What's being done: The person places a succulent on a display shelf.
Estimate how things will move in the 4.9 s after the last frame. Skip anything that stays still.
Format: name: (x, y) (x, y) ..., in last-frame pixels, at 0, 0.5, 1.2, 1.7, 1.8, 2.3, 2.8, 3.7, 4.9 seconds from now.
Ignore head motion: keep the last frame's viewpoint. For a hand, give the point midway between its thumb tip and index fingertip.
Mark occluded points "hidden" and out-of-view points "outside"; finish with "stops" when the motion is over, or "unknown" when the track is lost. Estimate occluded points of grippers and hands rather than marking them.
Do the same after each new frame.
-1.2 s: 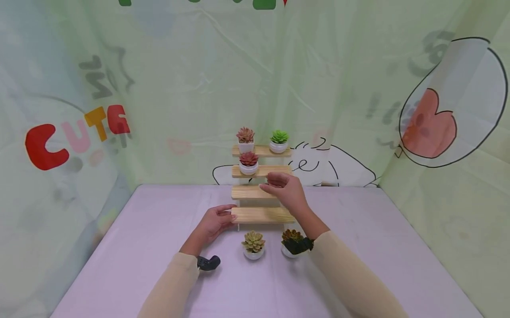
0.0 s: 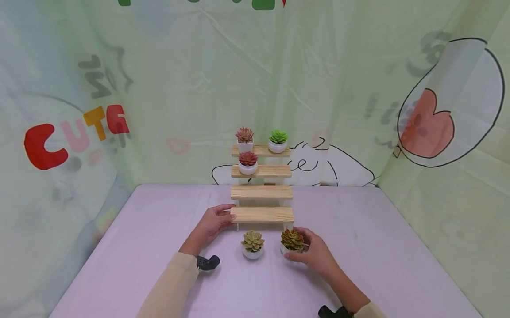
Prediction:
orange-tipped green succulent in round white pot: (292, 242) (292, 242) (290, 239) (286, 223) (285, 219) (282, 204) (280, 194) (279, 171) (278, 161)
right hand: (300, 241) (301, 243) (299, 238) (297, 222) (296, 219) (293, 204) (292, 194) (291, 172) (290, 162)

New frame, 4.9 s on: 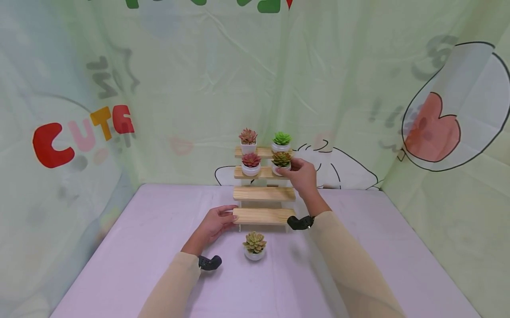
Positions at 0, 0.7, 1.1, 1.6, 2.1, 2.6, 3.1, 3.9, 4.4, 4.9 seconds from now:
right hand: (293, 164) (292, 165) (298, 169) (295, 186) (285, 214) (274, 232) (266, 242) stops

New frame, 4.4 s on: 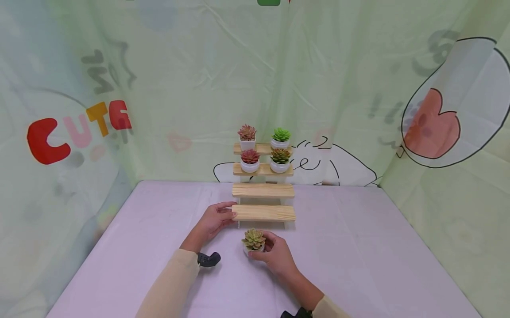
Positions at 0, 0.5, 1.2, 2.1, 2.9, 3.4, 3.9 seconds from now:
pale yellow-green succulent in round white pot: (253, 242) (254, 241) (255, 234) (253, 206) (250, 188) (250, 184) (249, 183)
right hand: (263, 242) (263, 242) (264, 234) (264, 205) (261, 188) (260, 185) (259, 184)

